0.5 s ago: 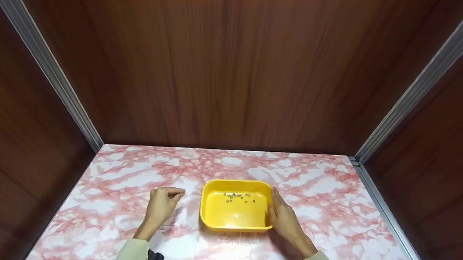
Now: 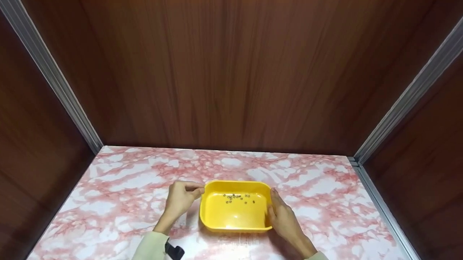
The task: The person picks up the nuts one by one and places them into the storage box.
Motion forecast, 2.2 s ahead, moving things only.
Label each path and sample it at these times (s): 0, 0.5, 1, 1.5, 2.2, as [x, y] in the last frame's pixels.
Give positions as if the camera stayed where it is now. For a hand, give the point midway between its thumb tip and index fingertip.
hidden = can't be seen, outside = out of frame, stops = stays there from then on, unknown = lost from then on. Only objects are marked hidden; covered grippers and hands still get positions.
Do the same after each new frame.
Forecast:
small metal nut: [203, 188] [226, 190] [235, 197] [235, 201] [239, 202]
left hand: [207, 185] [230, 185] [237, 191] [239, 196] [237, 196]

